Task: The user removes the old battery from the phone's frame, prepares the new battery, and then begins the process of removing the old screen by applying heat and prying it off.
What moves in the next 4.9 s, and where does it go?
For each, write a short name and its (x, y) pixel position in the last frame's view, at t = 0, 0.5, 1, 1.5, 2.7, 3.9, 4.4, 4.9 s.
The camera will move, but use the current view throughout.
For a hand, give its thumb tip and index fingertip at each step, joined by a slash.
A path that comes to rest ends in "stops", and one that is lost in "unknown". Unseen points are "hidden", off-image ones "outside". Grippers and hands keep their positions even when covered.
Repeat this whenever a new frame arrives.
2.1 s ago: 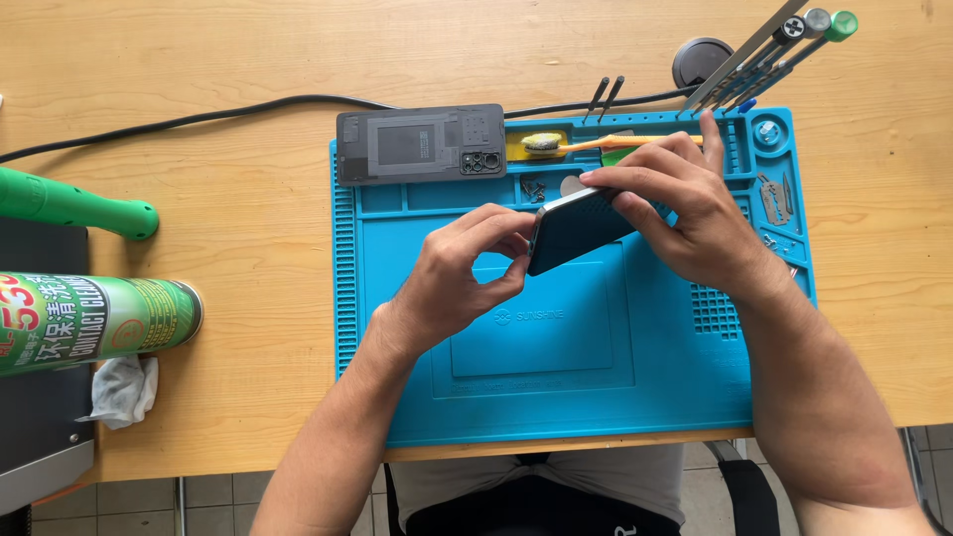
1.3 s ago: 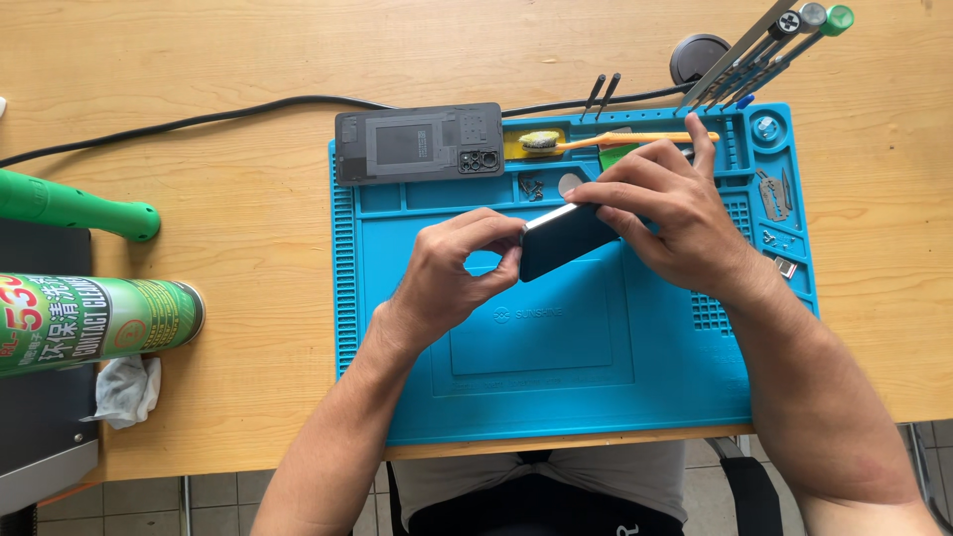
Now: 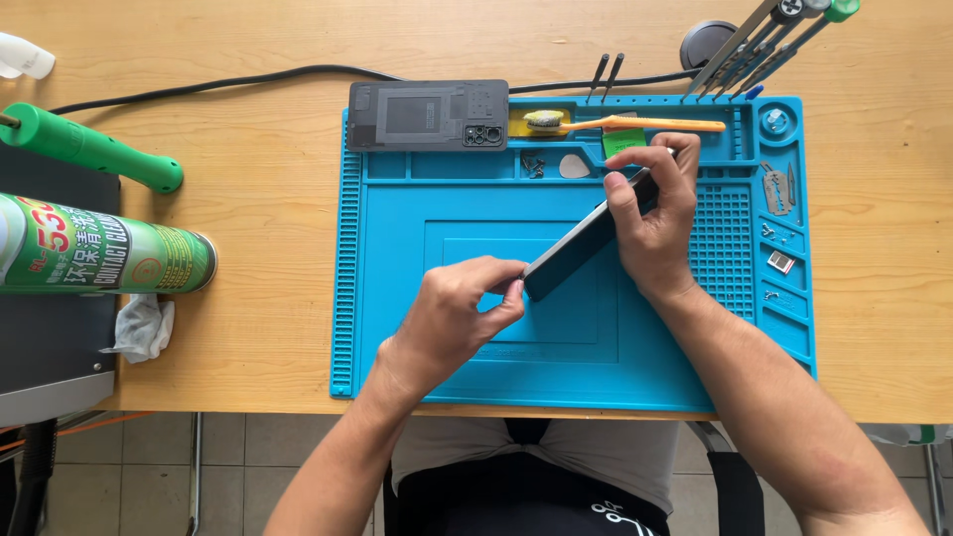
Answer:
smartphone with back cover removed: (591, 231) (594, 236) (610, 221) (601, 231) (577, 206) (593, 153) (590, 156) (592, 164)
left hand: (523, 287)/(534, 280) (528, 290)/(537, 301) (548, 286)/(552, 285) (643, 184)/(633, 178) (519, 218)/(527, 185) (582, 242)/(536, 150) (576, 244)/(531, 152) (555, 245)/(529, 148)
right hand: (615, 184)/(611, 177) (617, 186)/(621, 184) (667, 178)/(651, 160) (708, 172)/(676, 143) (727, 133)/(665, 87) (637, 182)/(670, 94) (640, 178)/(665, 104) (676, 171)/(680, 135)

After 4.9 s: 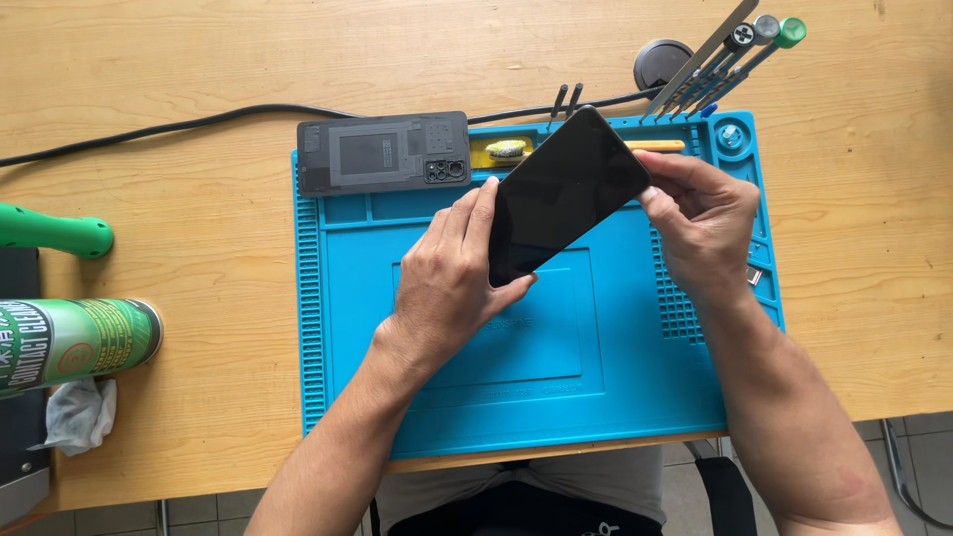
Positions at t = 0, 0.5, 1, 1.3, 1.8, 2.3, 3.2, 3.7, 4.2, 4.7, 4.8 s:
smartphone with back cover removed: (561, 197) (547, 202) (534, 214) (528, 220) (530, 234) (567, 247) (556, 205) (554, 206) (546, 214) (527, 284) (523, 286)
left hand: (531, 281)/(496, 186) (507, 281)/(491, 183) (488, 297)/(483, 190) (476, 294)/(480, 189) (470, 296)/(492, 198) (537, 344)/(561, 267) (541, 295)/(502, 188) (538, 294)/(501, 191) (526, 302)/(497, 201) (485, 348)/(507, 253) (481, 349)/(501, 258)
right hand: (646, 199)/(646, 162) (635, 217)/(629, 180) (625, 240)/(612, 194) (616, 247)/(605, 206) (620, 251)/(603, 202) (683, 220)/(598, 168) (677, 182)/(593, 157) (680, 181)/(583, 171) (661, 192)/(572, 179) (631, 216)/(623, 205) (630, 215)/(622, 201)

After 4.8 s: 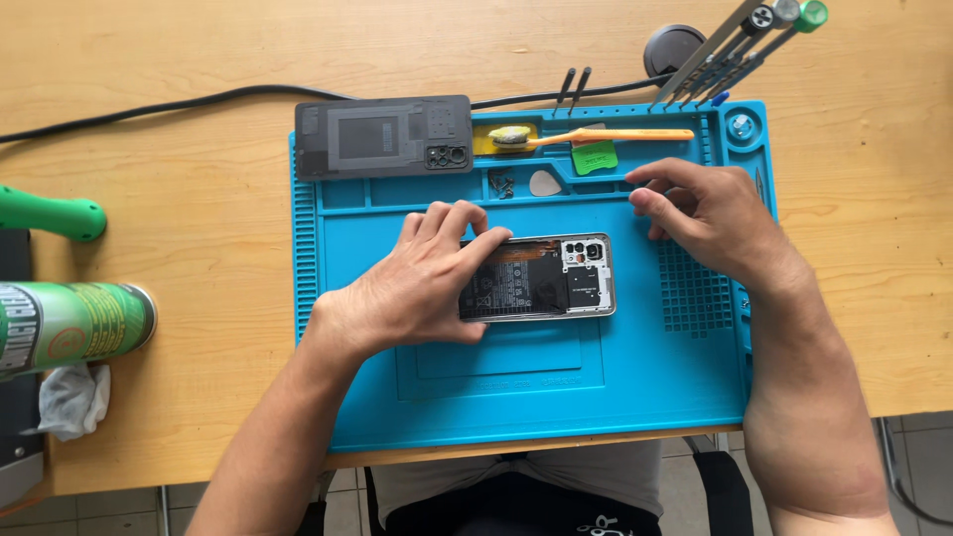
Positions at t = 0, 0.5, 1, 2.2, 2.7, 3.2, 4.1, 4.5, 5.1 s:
smartphone with back cover removed: (526, 278) (530, 273) (524, 277) (502, 308) (507, 347) (520, 342) stops
metal tweezers: (704, 51) (704, 51) (704, 51) (704, 51) (698, 52) (651, 172) (567, 388) (559, 388) (561, 383)
left hand: (482, 341)/(504, 249) (495, 323)/(502, 242) (487, 297)/(485, 220) (492, 373)/(464, 272) (537, 452)/(452, 344) (554, 443)/(505, 369) stops
right hand: (637, 207)/(629, 193) (641, 203)/(633, 184) (666, 205)/(650, 186) (733, 36)/(763, 17) (715, 11)/(718, 25) unknown

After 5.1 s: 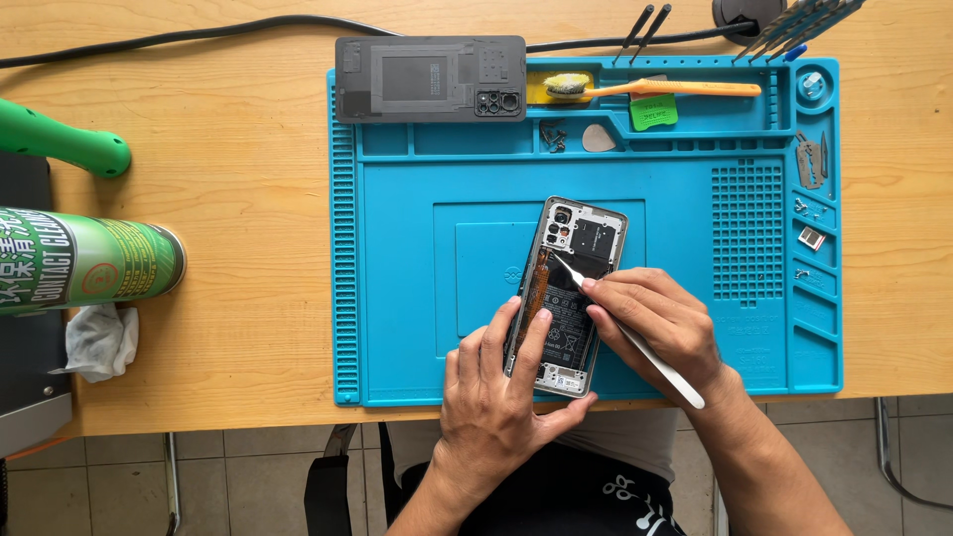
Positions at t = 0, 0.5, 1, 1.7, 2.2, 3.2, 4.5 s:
smartphone with back cover removed: (566, 296) (567, 296) (566, 295) (567, 295) (566, 294) (564, 300) (541, 305)
metal tweezers: (631, 333) (626, 337) (621, 341) (617, 343) (641, 337) (677, 243) (750, 184)
left hand: (597, 397)/(545, 322) (598, 395)/(542, 321) (595, 393)/(538, 319) (594, 391)/(534, 319) (595, 395)/(535, 320) (593, 401)/(554, 320) (511, 370)/(519, 270)
right hand: (592, 318)/(587, 295) (589, 320)/(585, 298) (586, 322)/(582, 299) (583, 325)/(580, 302) (607, 329)/(599, 303) (645, 253)/(643, 253) (728, 205)/(740, 198)

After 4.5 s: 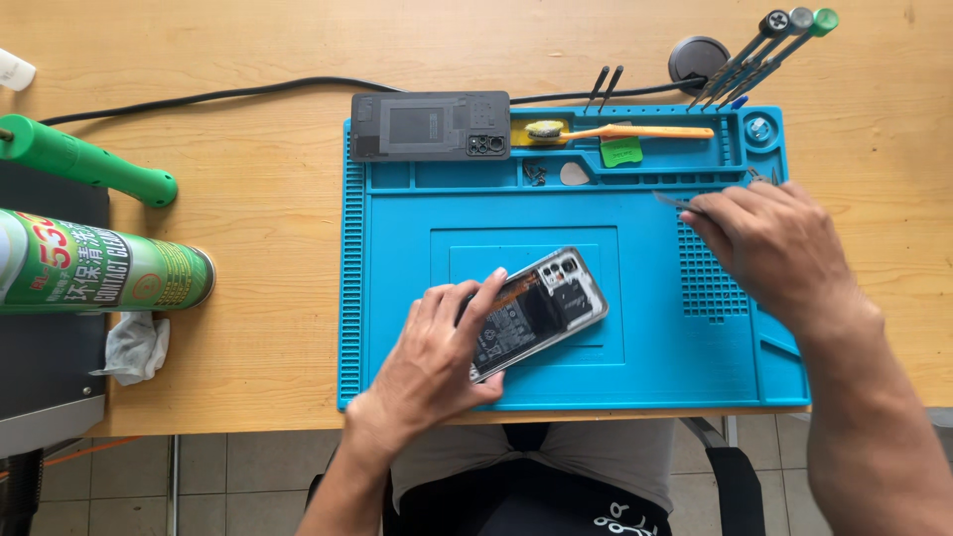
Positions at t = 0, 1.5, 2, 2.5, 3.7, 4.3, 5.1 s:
smartphone with back cover removed: (524, 316) hidden hidden (518, 329) (544, 336) stops
metal tweezers: (712, 213) hidden hidden (648, 213) stops
small needle-tip squeeze bottle: hidden outside hidden hidden (671, 345) (668, 344) (783, 322)
right hand: (688, 229)/(698, 223) outside unknown

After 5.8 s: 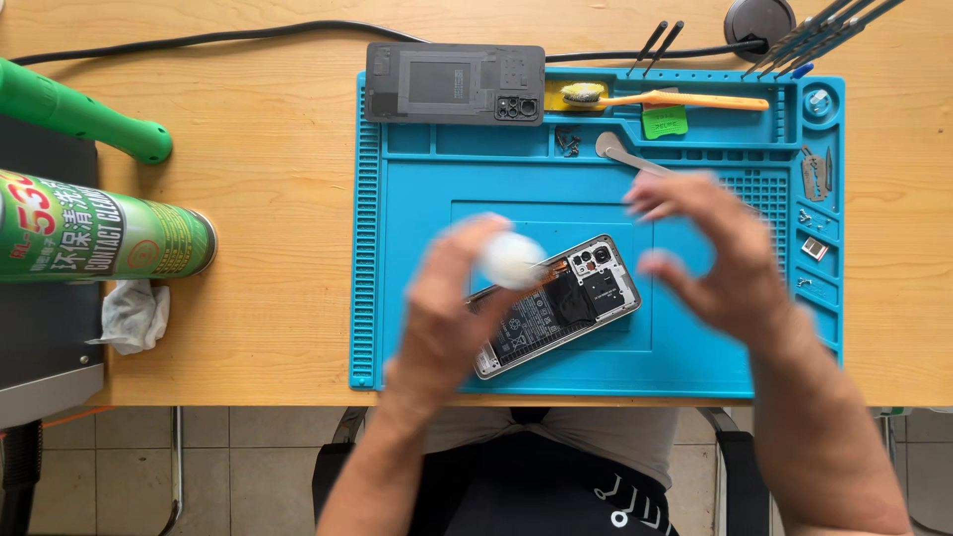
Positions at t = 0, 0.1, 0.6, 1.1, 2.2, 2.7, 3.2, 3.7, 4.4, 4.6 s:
metal tweezers: (648, 165) (648, 165) (767, 158) (642, 358) (628, 358) (626, 358) (627, 358) (628, 354) (635, 362) (636, 361)
small needle-tip squeeze bottle: (511, 262) (387, 223) (313, 190) stops
left hand: (521, 286)/(501, 242) (431, 242)/(388, 205) (393, 278)/(317, 233) (539, 370)/(517, 301) (540, 367)/(517, 297) (540, 367)/(518, 297) (548, 370)/(520, 302) (558, 281)/(544, 283) (552, 272)/(551, 276) (548, 266)/(549, 273)
right hand: (641, 276)/(637, 206) (672, 211)/(683, 147) (737, 201)/(756, 184) (627, 364)/(622, 350) (616, 359)/(603, 345) (614, 357)/(598, 348) (612, 352)/(600, 347) (615, 347)/(592, 349) (622, 359)/(605, 355) (622, 358)/(604, 355)

